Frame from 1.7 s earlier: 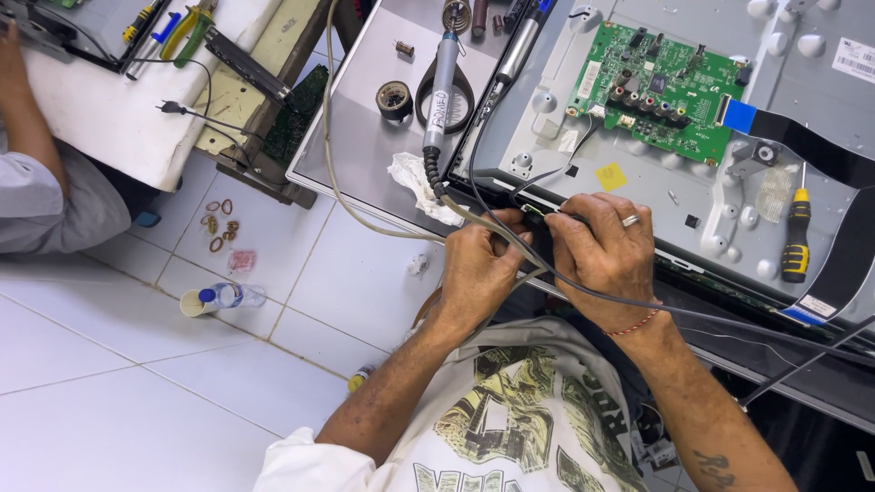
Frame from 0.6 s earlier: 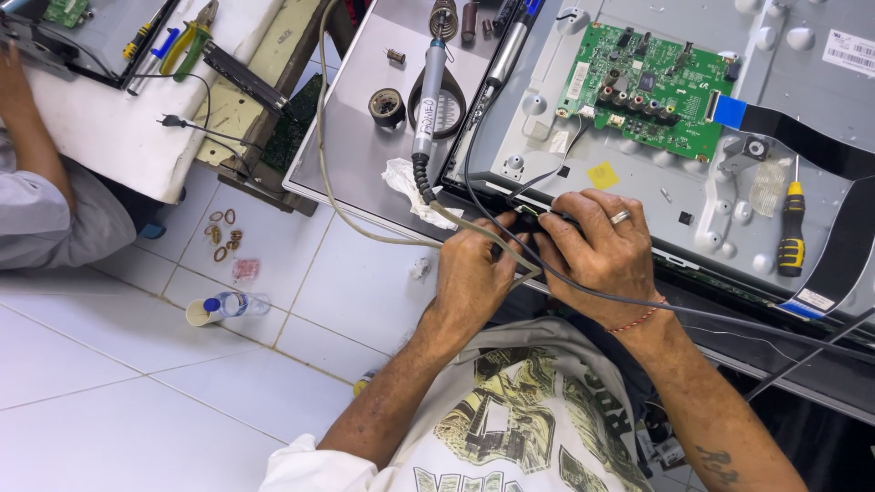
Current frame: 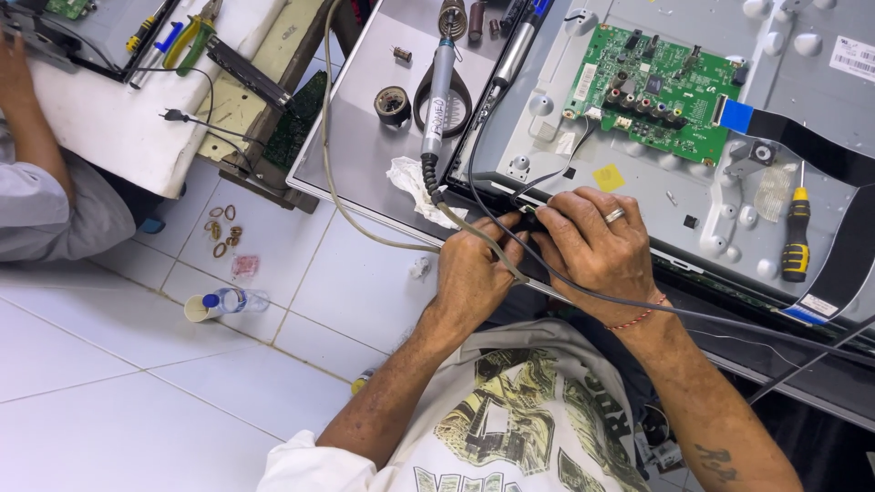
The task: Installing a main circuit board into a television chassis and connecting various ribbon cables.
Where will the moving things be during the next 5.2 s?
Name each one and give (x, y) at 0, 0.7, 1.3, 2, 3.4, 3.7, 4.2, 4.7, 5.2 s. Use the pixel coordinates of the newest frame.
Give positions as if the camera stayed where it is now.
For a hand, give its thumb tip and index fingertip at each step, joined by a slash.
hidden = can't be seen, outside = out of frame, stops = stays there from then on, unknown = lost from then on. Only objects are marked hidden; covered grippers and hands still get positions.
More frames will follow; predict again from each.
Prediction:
grey metal television panel chassis: (738, 150) (739, 152) (741, 149) (740, 150) (730, 164) (734, 157) (796, 147) (815, 152) (815, 152)
left hand: (526, 232)/(521, 212) (526, 235)/(524, 217) (520, 237)/(517, 217) (544, 235)/(515, 221) (549, 232)/(529, 217) (553, 233)/(527, 235) (548, 235)/(524, 221) stops
right hand: (539, 223)/(540, 214) (546, 225)/(548, 225) (552, 223)/(555, 230) (589, 235)/(578, 223) (600, 238)/(592, 236) (593, 239)/(589, 229) (590, 249)/(586, 228) (638, 277)/(636, 258) outside

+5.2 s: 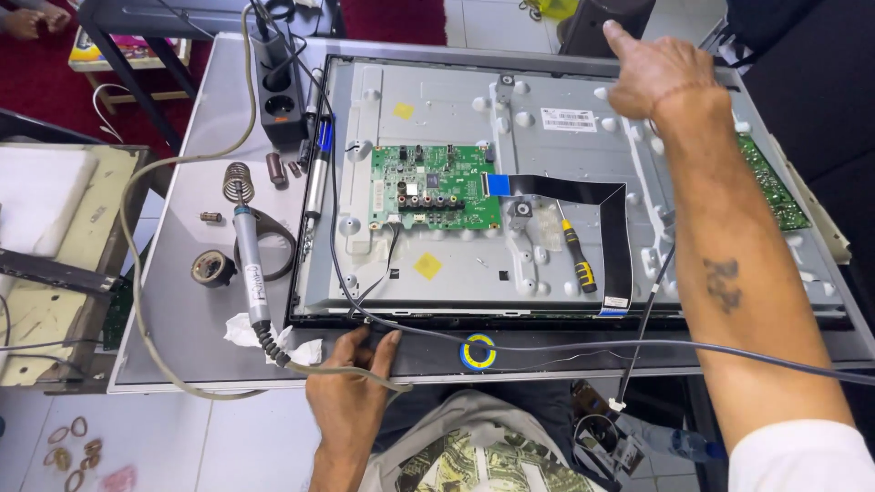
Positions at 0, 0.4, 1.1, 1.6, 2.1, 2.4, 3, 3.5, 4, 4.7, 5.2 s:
grey metal television panel chassis: (567, 189) (567, 189) (567, 189) (567, 189) (567, 189) (567, 189) (536, 183) (566, 188) (566, 187) (571, 194) (571, 194)
right hand: (648, 92)/(610, 26) (613, 83)/(591, 31) (593, 92)/(589, 38) (605, 90)/(581, 58) (560, 173)/(545, 129) (464, 275)/(448, 245) (402, 317)/(389, 305) (432, 315)/(412, 306) (408, 328)/(397, 312) (491, 248)/(480, 226) (608, 80)/(583, 35)

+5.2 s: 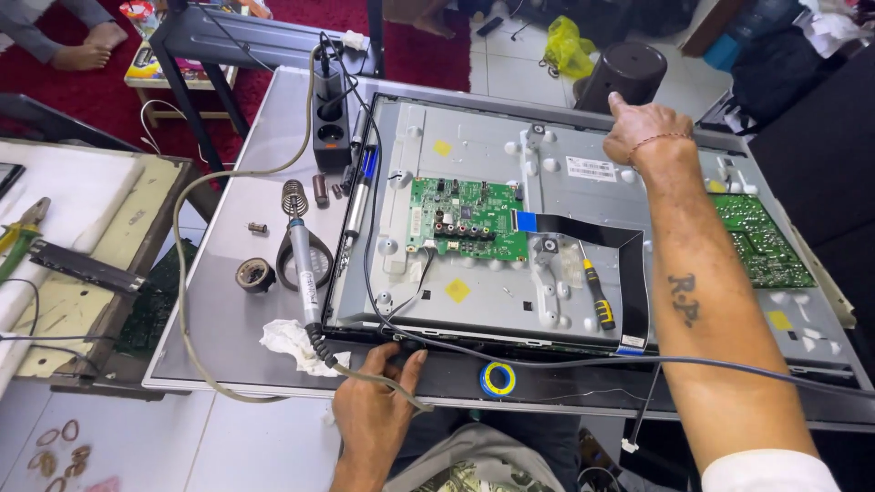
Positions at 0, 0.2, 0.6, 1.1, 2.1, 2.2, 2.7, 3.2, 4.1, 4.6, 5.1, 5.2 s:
left hand: (419, 356)/(397, 349) (418, 356)/(398, 347) (419, 357)/(397, 347) (416, 359)/(395, 348) (420, 353)/(399, 352) (420, 353)/(399, 350) (418, 359)/(395, 349) (375, 398)/(379, 389) (407, 149)/outside (436, 365)/(503, 348) unknown
right hand: (633, 138)/(611, 97) (623, 142)/(619, 99) (613, 148)/(607, 98) (612, 147)/(603, 98) (551, 310)/(538, 259) (546, 318)/(533, 267) (547, 331)/(533, 286) (580, 354)/(570, 308) (749, 208)/(845, 116) (654, 290)/(624, 241) (572, 443)/(560, 430) (554, 457)/(541, 436)

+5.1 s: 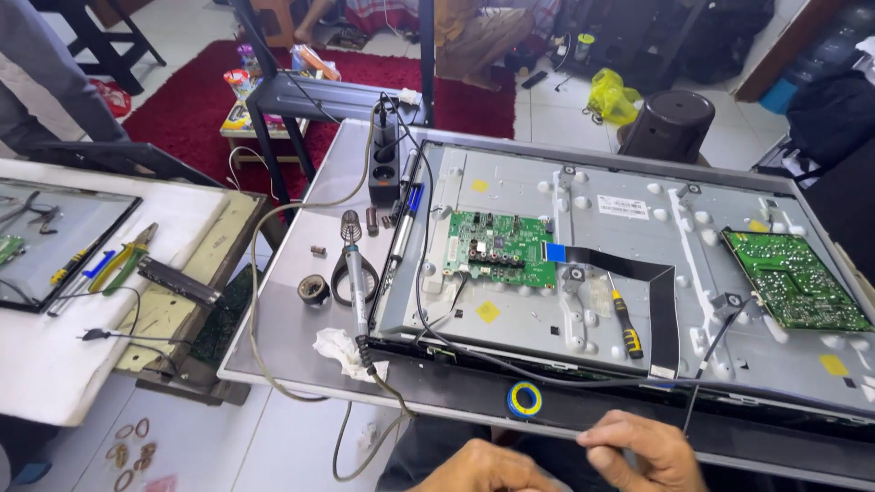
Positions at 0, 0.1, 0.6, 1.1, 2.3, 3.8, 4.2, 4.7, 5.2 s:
grey metal television panel chassis: (625, 271) (625, 271) (625, 271) (625, 271) (605, 267) (604, 267) (606, 269) (609, 275) (584, 272)
right hand: (591, 455)/(581, 443) (572, 465)/(561, 445) outside/(510, 476) (546, 438)/(546, 431) (453, 362)/(454, 358) (437, 363)/(443, 359) (443, 362)/(445, 361) (446, 362)/(450, 360) (454, 359)/(450, 361)

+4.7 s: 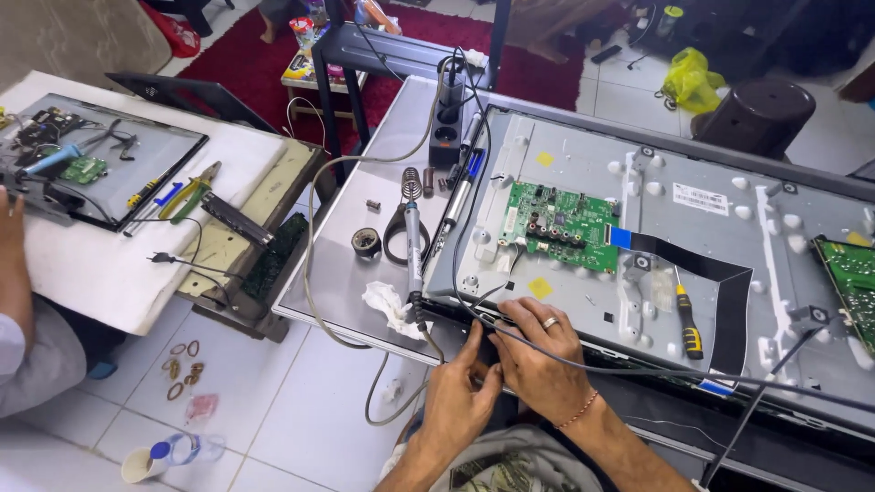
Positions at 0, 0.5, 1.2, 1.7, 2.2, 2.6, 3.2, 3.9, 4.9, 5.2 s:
small green button circuit board: (489, 324) (485, 319) (490, 317) (508, 320) (497, 321) (494, 323) (491, 326) (494, 321) (490, 319) (486, 318)
grey metal television panel chassis: (684, 260) (652, 253) (630, 251) stops
right hand: (495, 325)/(498, 324) (501, 324)/(496, 325) (492, 327)/(501, 324) (512, 329)/(522, 326) (504, 328)/(512, 325) (499, 330)/(505, 326) (495, 330)/(503, 329) (491, 328)/(506, 321) (500, 321)/(502, 319) (488, 322)/(495, 326)

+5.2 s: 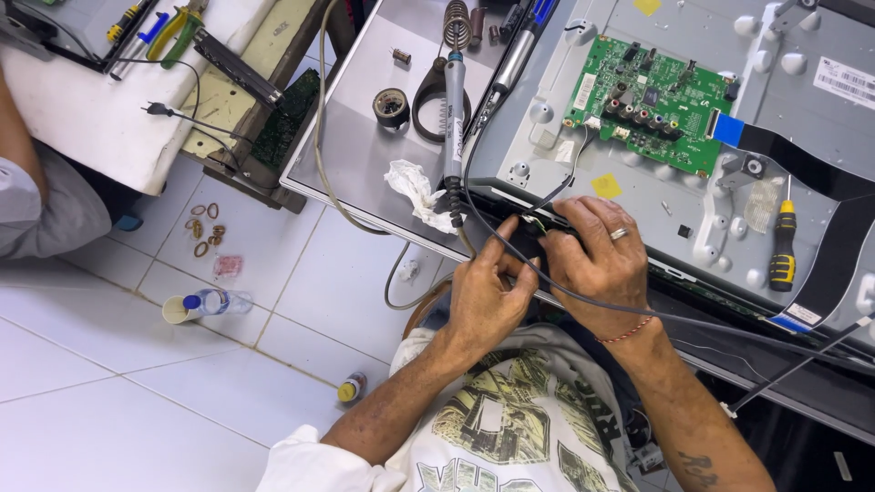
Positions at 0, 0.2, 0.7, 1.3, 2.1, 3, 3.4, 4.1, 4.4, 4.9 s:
left hand: (531, 265)/(516, 218) (532, 265)/(515, 220) (534, 266)/(518, 224) (532, 265)/(518, 222) (531, 265)/(520, 223) (533, 248)/(543, 242) (525, 272)/(509, 231) (521, 271)/(505, 223) (522, 272)/(514, 225) (525, 271)/(512, 220)
right hand: (542, 229)/(549, 234) (546, 225)/(551, 234) (547, 227)/(553, 232) (543, 234)/(542, 227) (548, 228)/(558, 230) (560, 232)/(562, 220) (555, 225)/(562, 207) (526, 229)/(535, 220) (526, 230)/(526, 237) (523, 227)/(529, 233)

